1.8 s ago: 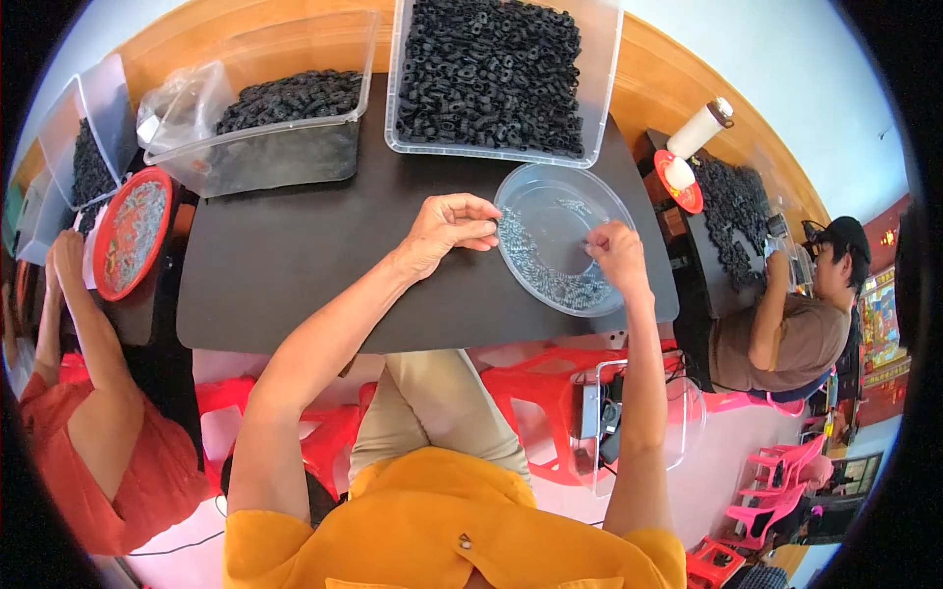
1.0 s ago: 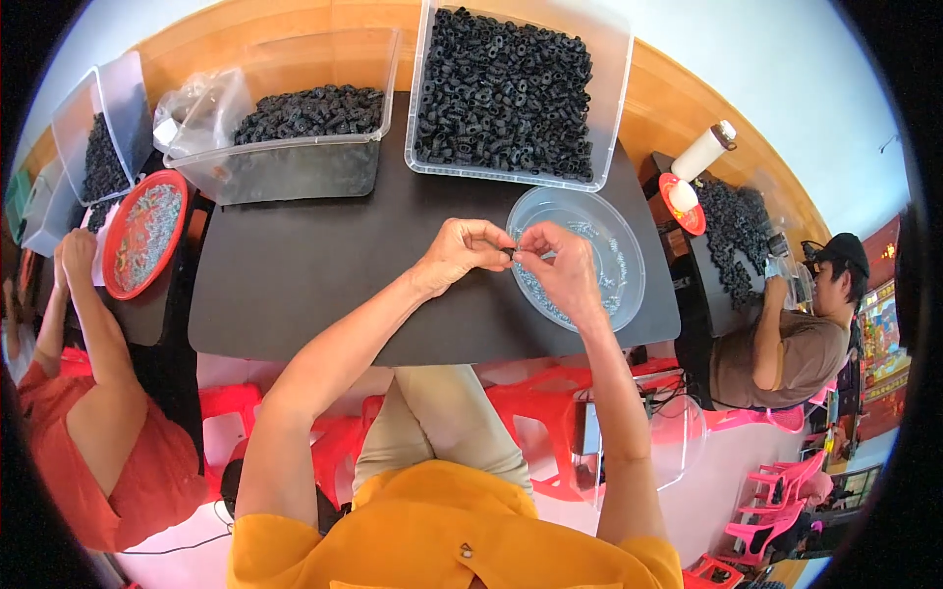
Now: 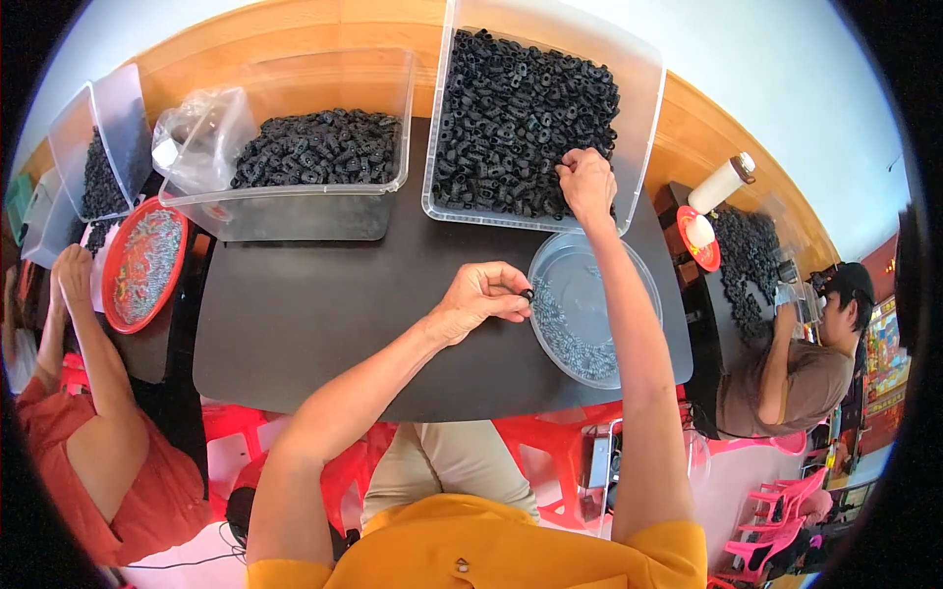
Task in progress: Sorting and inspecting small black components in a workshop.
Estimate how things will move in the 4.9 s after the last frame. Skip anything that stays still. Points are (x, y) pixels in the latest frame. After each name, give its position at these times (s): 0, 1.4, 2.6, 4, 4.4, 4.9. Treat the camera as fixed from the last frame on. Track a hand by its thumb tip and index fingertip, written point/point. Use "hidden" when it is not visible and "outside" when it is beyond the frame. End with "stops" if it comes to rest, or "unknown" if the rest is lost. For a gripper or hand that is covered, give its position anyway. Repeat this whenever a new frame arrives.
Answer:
small black plastic ring piece: (528, 294) (530, 297) (521, 293) (514, 273) stops
small black plastic ring piece: hidden (546, 299) (530, 291) (519, 272) stops
left hand: (525, 300)/(527, 288) (524, 303)/(531, 289) (521, 300)/(520, 292) (511, 277)/(506, 274) (512, 282)/(507, 275) (519, 285)/(523, 291)
right hand: (562, 166)/(570, 162) (553, 303)/(551, 293) (538, 293)/(535, 281) (509, 284)/(519, 252) (512, 293)/(527, 277) (524, 288)/(533, 284)

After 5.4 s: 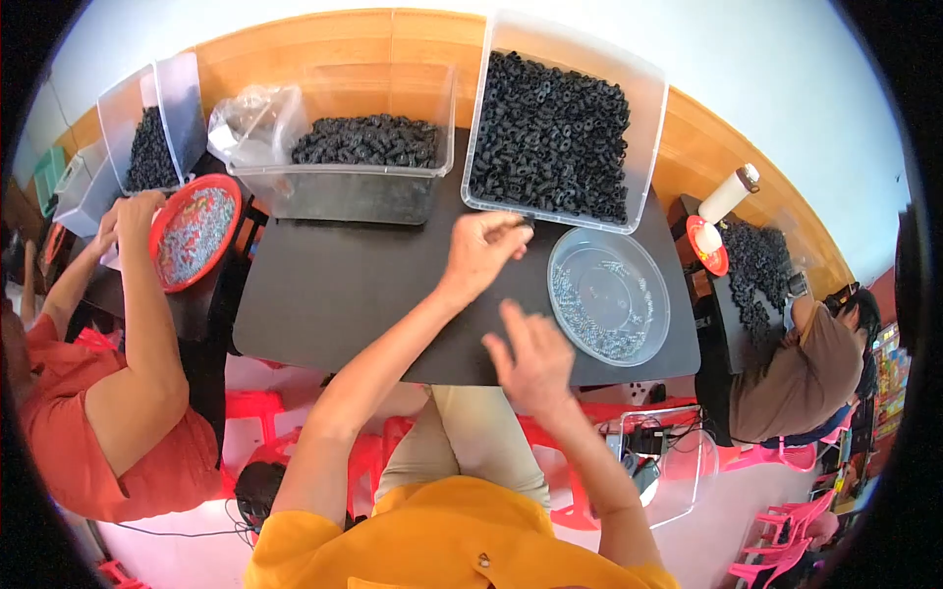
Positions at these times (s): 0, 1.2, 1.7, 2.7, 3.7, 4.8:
left hand: (528, 231)/(527, 228) (481, 291)/(493, 268) (554, 201)/(568, 193) (544, 263)/(547, 259) (542, 274)/(543, 267) (545, 277)/(545, 271)
right hand: (492, 339)/(510, 304) (488, 336)/(494, 339) (481, 346)/(487, 343) (631, 299)/(633, 294) (559, 268)/(560, 265) (566, 283)/(564, 274)

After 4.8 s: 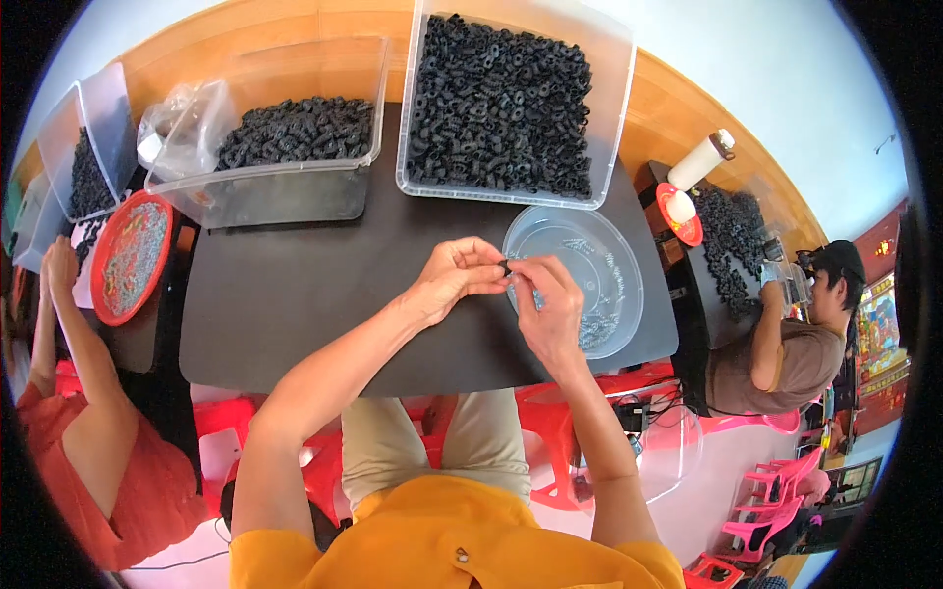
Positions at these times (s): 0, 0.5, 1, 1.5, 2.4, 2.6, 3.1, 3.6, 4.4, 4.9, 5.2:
small black plastic ring piece: (504, 268) (506, 277) (502, 280) (512, 274) (512, 282) (508, 279) (495, 263) hidden hidden (490, 245) (495, 247)
small black plastic ring piece: hidden hidden hidden (538, 279) (519, 283) (514, 281) (499, 263) hidden hidden (493, 245) (498, 246)
left hand: (499, 268)/(499, 260) (498, 279)/(500, 269) (498, 282)/(501, 271) (506, 276)/(508, 267) (510, 286)/(515, 277) (507, 285)/(512, 276) (494, 269)/(493, 261) (482, 256)/(485, 250) (496, 253)/(494, 252) stops
right hand: (522, 275)/(520, 266) (556, 123)/(554, 117) (550, 116)/(558, 114) (543, 282)/(540, 271) (530, 284)/(529, 277) (528, 279)/(525, 274) (500, 279)/(497, 254) (488, 268)/(484, 244) (490, 267)/(491, 237) (483, 265)/(500, 231) (487, 268)/(502, 238)

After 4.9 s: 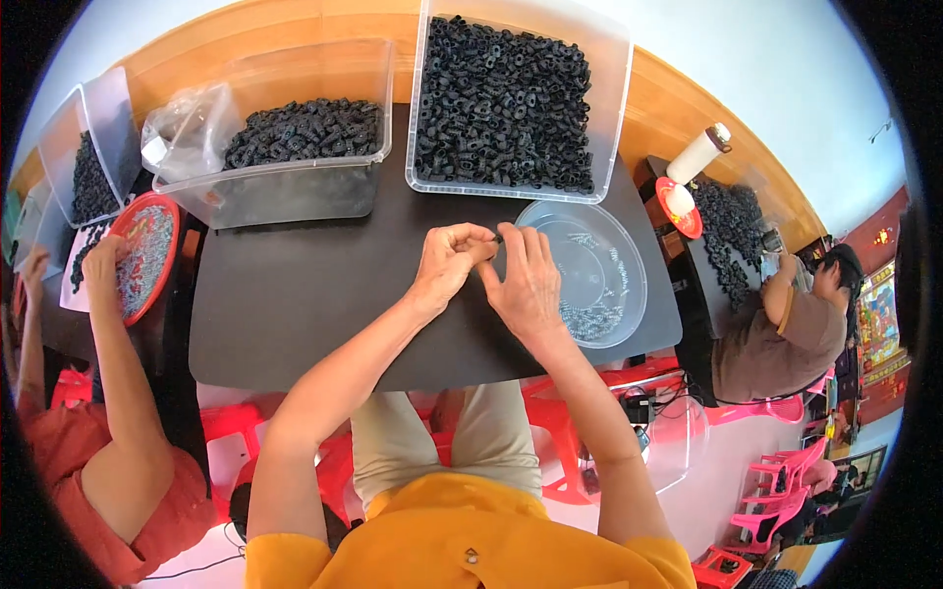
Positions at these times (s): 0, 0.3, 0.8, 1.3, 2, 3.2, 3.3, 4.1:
small black plastic ring piece: (497, 239) (501, 241) (508, 254) (504, 251) (505, 245) (327, 94) (295, 71) hidden
small black plastic ring piece: (500, 239) (504, 239) (512, 248) (507, 248) (509, 242) (335, 87) (304, 63) hidden
left hand: (493, 244)/(495, 245) (497, 247)/(499, 244) (499, 252)/(505, 252) (499, 252)/(503, 249) (497, 245)/(502, 240) (398, 165)/(398, 148) (303, 89)/(299, 67) (550, 175)/(562, 174)
right hand: (490, 258)/(507, 225) (494, 262)/(509, 232) (506, 266)/(518, 234) (500, 264)/(515, 236) (500, 257)/(513, 230) (456, 275)/(469, 241) (439, 296)/(436, 272) (419, 310)/(418, 303)

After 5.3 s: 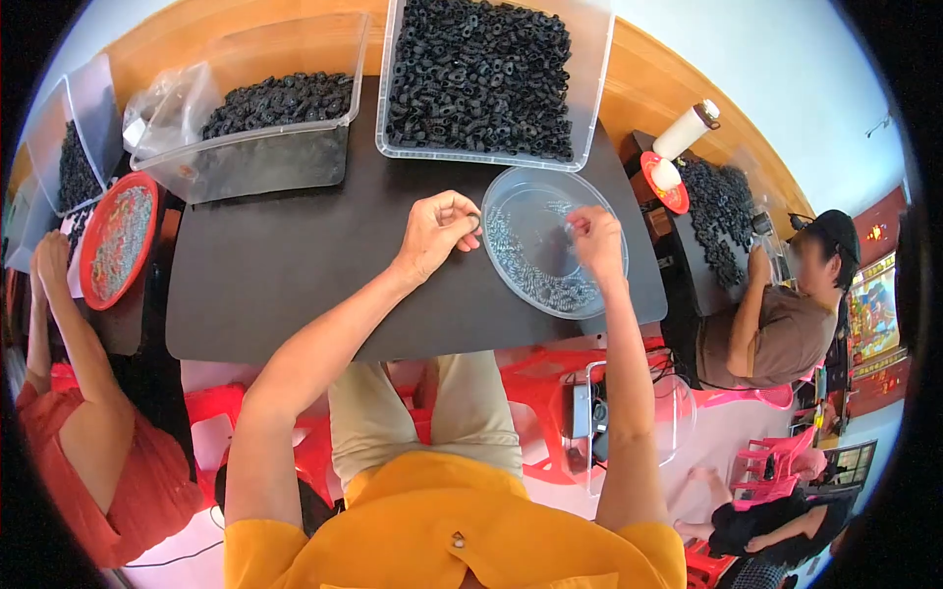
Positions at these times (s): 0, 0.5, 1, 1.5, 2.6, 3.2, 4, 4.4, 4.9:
small black plastic ring piece: (477, 228) (486, 222) (502, 239) (502, 240) (502, 236) (503, 241) (500, 240) (502, 242) (493, 224)
tiny silver metal pin: hidden (574, 220) (515, 232) (507, 236) hidden hidden hidden hidden hidden
left hand: (474, 218)/(477, 218) (488, 230)/(495, 219) (499, 248)/(495, 236) (501, 248)/(497, 239) (502, 243)/(499, 236) (502, 247)/(501, 239) (499, 247)/(496, 241) (502, 248)/(501, 241) (490, 227)/(495, 218)
right hand: (582, 224)/(575, 217) (583, 221)/(579, 215) (524, 228)/(522, 220) (511, 239)/(513, 229) (532, 114)/(534, 110) (521, 105)/(511, 89) (508, 102)/(502, 93) (512, 98)/(508, 88) (554, 177)/(543, 162)

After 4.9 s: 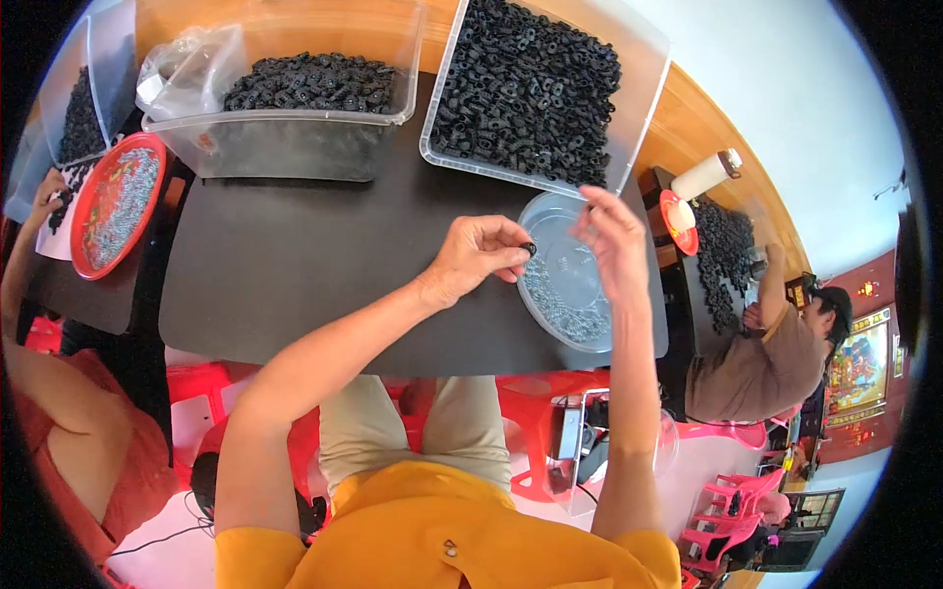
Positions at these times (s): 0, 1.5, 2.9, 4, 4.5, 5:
small black plastic ring piece: (528, 249) (530, 270) (524, 232) hidden hidden hidden
small black plastic ring piece: hidden (539, 273) (527, 233) hidden hidden hidden
left hand: (525, 252)/(530, 243) (529, 277)/(532, 269) (518, 242)/(516, 235) (521, 167)/(529, 151) (531, 147)/(541, 145) (507, 257)/(512, 250)
right hand: (594, 211)/(585, 193) (545, 275)/(547, 268) (524, 268)/(542, 229) (591, 263)/(591, 258) (617, 260)/(617, 254) (567, 279)/(562, 271)

